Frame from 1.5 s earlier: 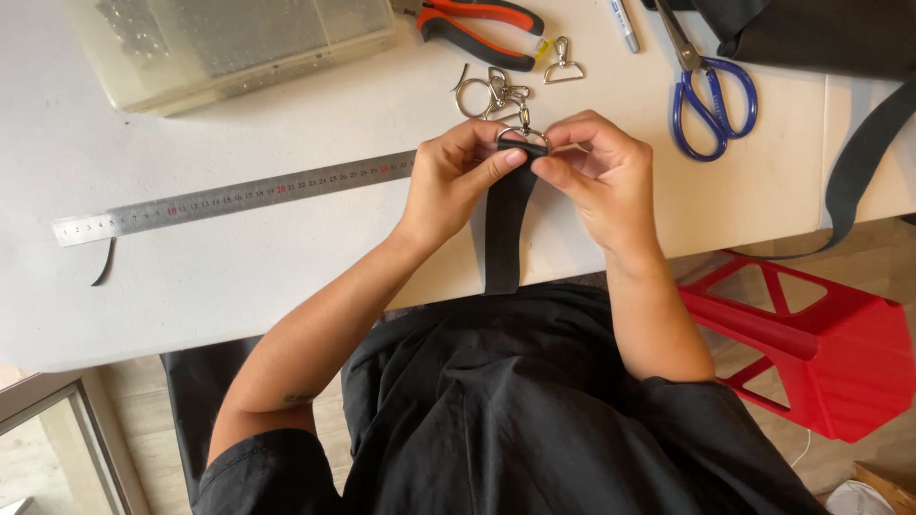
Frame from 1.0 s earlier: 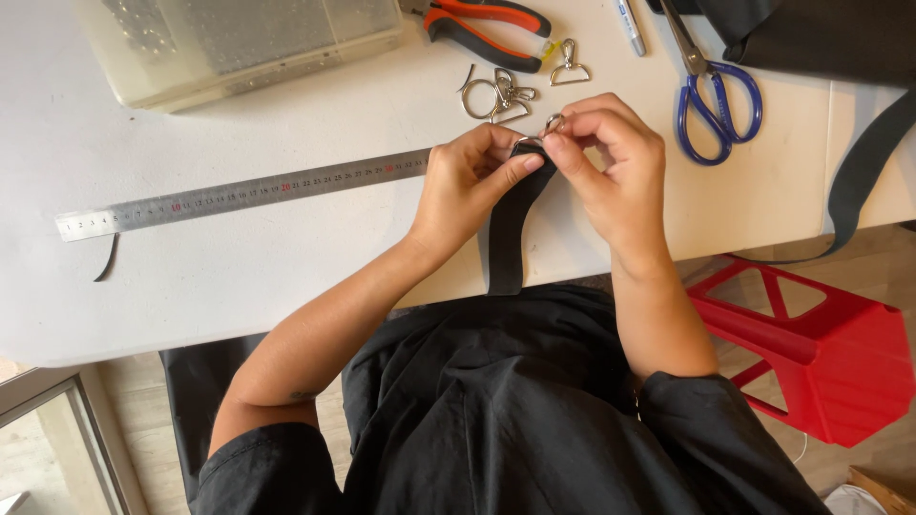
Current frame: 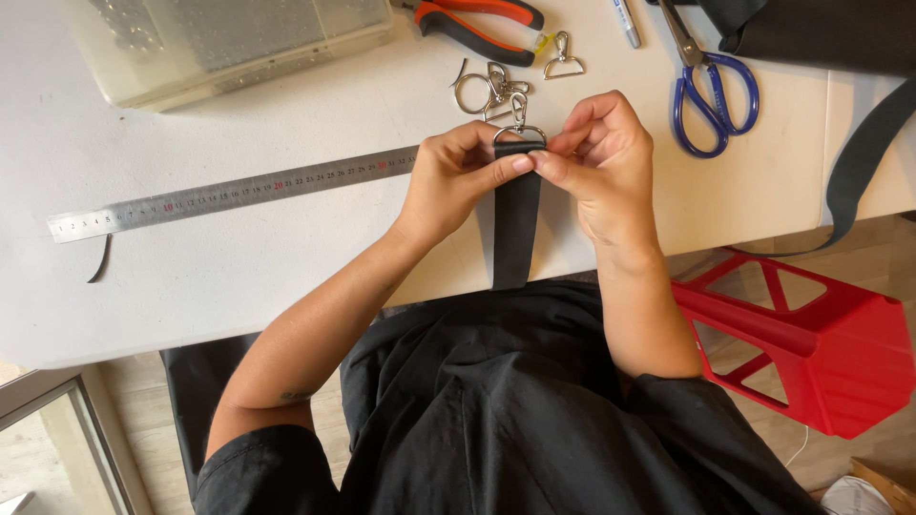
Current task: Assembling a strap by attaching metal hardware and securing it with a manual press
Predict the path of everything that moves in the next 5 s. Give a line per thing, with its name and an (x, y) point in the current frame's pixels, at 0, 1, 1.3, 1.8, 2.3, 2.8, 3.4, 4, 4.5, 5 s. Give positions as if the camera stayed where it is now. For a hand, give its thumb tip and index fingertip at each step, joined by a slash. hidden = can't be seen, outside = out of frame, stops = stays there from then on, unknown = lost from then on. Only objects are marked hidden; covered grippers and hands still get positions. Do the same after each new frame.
short black leather strap: (512, 246) (511, 245) (512, 245) (513, 246) (511, 248) (509, 248) (492, 257) (482, 265) (327, 276) (278, 188)
silver swivel snap hook: (518, 122) (496, 98) (497, 98) (500, 103) (503, 110) (520, 107) (566, 136) (573, 136) (452, 133) (491, 170)
pink sewing clip: hidden (602, 134) (594, 125) (546, 140) (536, 143) hidden hidden hidden (408, 193) (461, 199)
left hand: (533, 161)/(523, 148) (506, 134)/(503, 126) (506, 136)/(504, 127) (508, 138)/(509, 130) (514, 144)/(511, 138) (522, 152)/(520, 131) (536, 168)/(529, 160) (529, 154)/(527, 151) (401, 139)/(396, 145) (456, 161)/(459, 158)
right hand: (530, 156)/(572, 127) (604, 132)/(611, 100) (570, 132)/(601, 120) (551, 136)/(564, 136) (542, 137)/(562, 139) (537, 133)/(545, 123) (538, 154)/(552, 128) (543, 138)/(565, 127) (561, 56)/(560, 25) (553, 46)/(561, 5)

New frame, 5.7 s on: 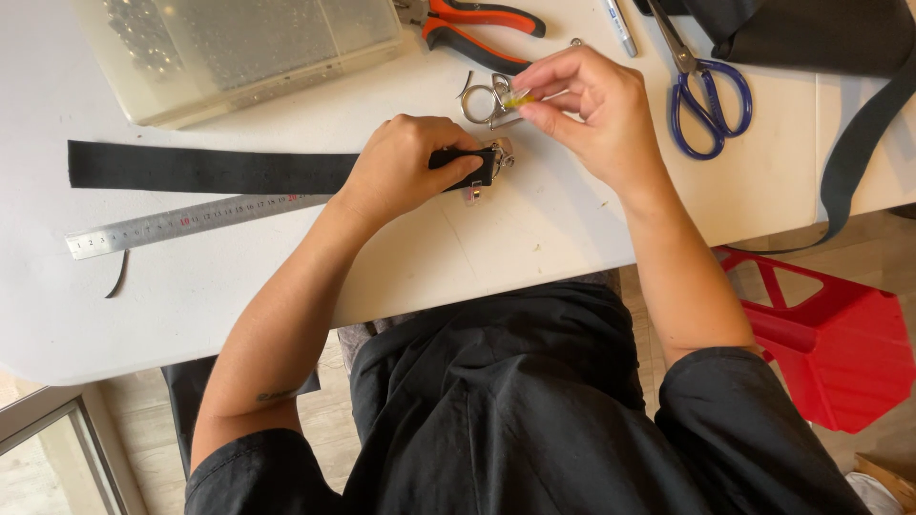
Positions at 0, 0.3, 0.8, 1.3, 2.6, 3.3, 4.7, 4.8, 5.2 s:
short black leather strap: (279, 173) (287, 172) (288, 173) (289, 173) (292, 180) (288, 171) (291, 167) stops
silver swivel snap hook: (502, 156) (510, 160) (515, 158) (515, 160) (507, 135) (491, 106) (490, 96) (488, 96) (491, 113)
pink sewing clip: (472, 193) (477, 194) (479, 189) (481, 190) (494, 162) (486, 168) hidden hidden hidden
yellow sewing clip: (517, 99) (497, 139) (496, 151) (496, 154) (469, 104) (448, 98) (428, 84) (426, 86) (433, 96)
left hand: (472, 160)/(471, 158) (482, 164)/(480, 160) (480, 160)/(470, 161) (481, 161)/(472, 163) (472, 128)/(465, 126) (463, 114)/(434, 136) (463, 96)/(453, 114) (460, 98)/(449, 117) (465, 120)/(446, 134)
right hand: (521, 110)/(529, 86) (500, 140)/(500, 117) (489, 146)/(498, 134) (488, 148)/(496, 140) (497, 124)/(484, 88) (478, 157)/(476, 123) (475, 125)/(473, 150) (473, 126)/(471, 150) (482, 143)/(484, 119)

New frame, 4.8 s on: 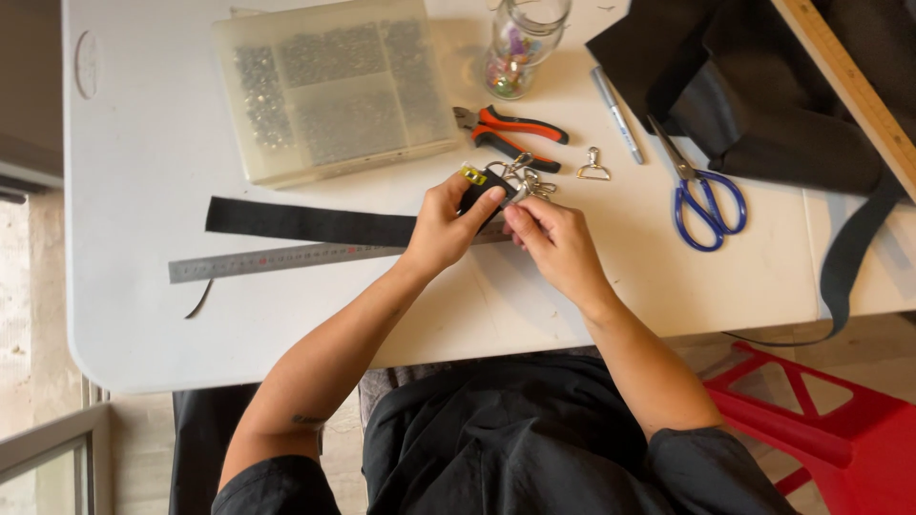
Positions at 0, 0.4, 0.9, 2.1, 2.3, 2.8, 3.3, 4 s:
short black leather strap: (358, 227) (336, 231) (316, 240) (366, 248) stops
silver swivel snap hook: (522, 187) (529, 200) (593, 245) (706, 227) stops
pink sewing clip: hidden hidden (564, 273) (647, 255) stops
yellow sewing clip: (472, 176) (482, 184) (549, 239) (689, 208) stops
left hand: (499, 187)/(489, 201) (502, 204)/(485, 214) (536, 260)/(528, 250) unknown
right hand: (509, 208)/(505, 227) (515, 222)/(518, 204) (547, 256)/(551, 249) outside outside outside outside outside

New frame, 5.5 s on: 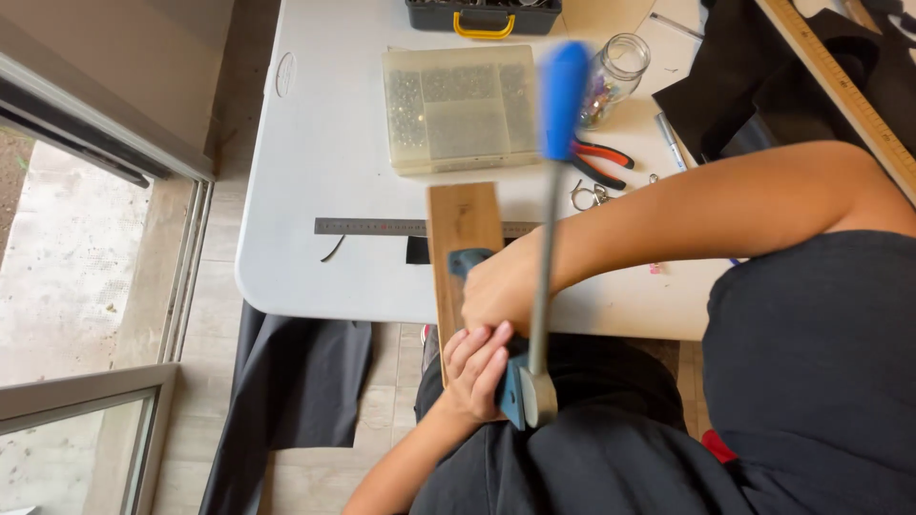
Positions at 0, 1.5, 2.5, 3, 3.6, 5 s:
short black leather strap: (418, 250) (574, 220) (610, 211) stops
steel ruler: (418, 227) (517, 201) (559, 187) stops
manual press on wooden base: (490, 322) (490, 267) (469, 232) (460, 233) (455, 241) (455, 239)
bunch of metal rings and hooks: (591, 196) (610, 193) (617, 181) stops
left hand: (515, 384)/(502, 355) (558, 310)/(500, 258) (492, 260)/(487, 249) (514, 248)/(495, 243) (503, 260)/(496, 250) (510, 257)/(495, 247)
right hand: (504, 330)/(513, 321) (590, 225)/(575, 213) (521, 225)/(536, 223) (530, 235)/(527, 219) (516, 248)/(522, 223) (512, 245)/(521, 235)

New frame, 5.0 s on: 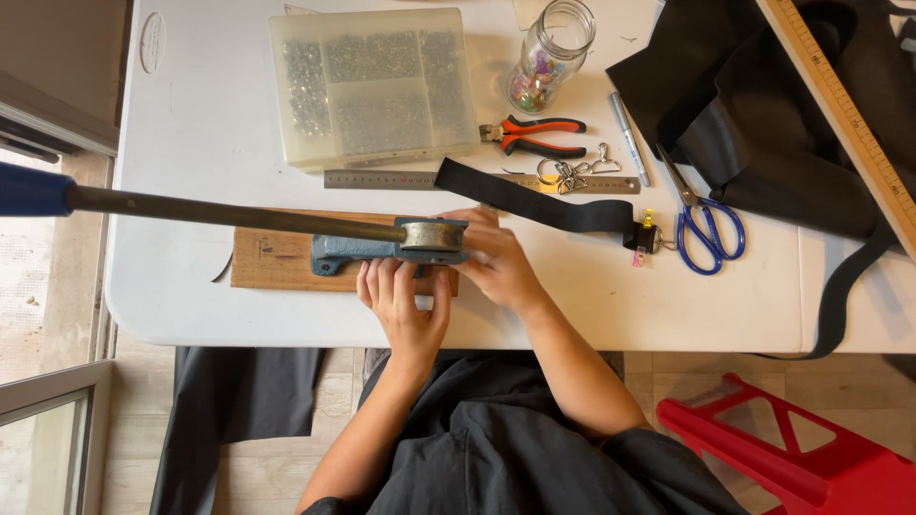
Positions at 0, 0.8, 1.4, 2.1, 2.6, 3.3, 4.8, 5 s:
small silver press die: hidden (489, 205) (477, 186) stops
left hand: (436, 272)/(417, 263) (441, 272)/(420, 258) (215, 145)/(227, 148) outside (390, 5)/outside (389, 23)/(377, 10) (385, 2)/(375, 0) (386, 4)/(378, 2)
right hand: (432, 264)/(443, 252) (482, 208)/(488, 198) (485, 173)/(485, 160) outside outside outside outside outside

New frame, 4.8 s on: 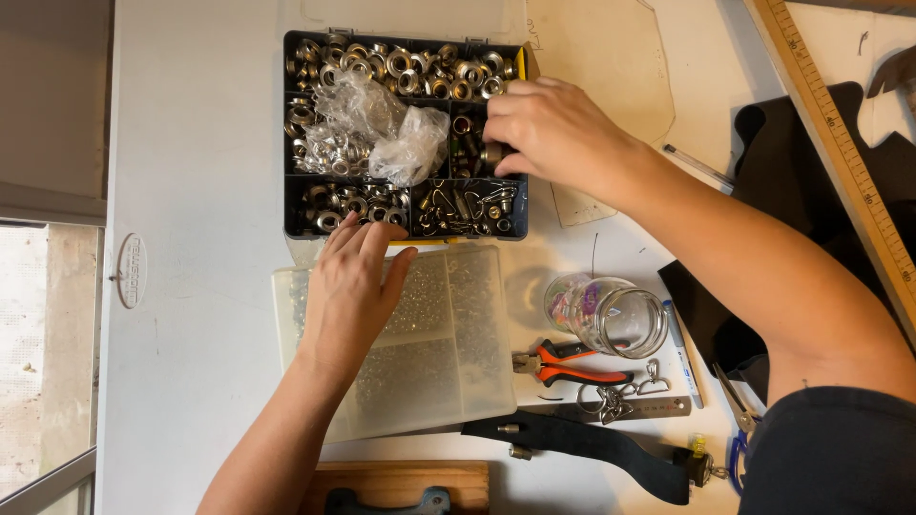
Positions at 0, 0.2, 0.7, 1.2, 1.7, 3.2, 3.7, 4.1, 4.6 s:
brass cylinder die: (491, 154) (481, 164) (495, 219) (495, 219) (495, 219) (495, 219) hidden hidden hidden
dark metal punch die: hidden hidden hidden hidden hidden (498, 139) outside outside hidden
left hand: (410, 247)/(397, 241) (410, 246)/(400, 239) (408, 248)/(396, 242) (407, 247)/(394, 244) (406, 247)/(396, 240) (411, 247)/(398, 237) (371, 300)/(361, 293) outside outside
right hand: (503, 180)/(490, 137) (485, 181)/(483, 146) (498, 131)/(478, 120) (486, 127)/(468, 109) (481, 171)/(489, 153) (493, 150)/(490, 136) outside/(624, 499) outside outside

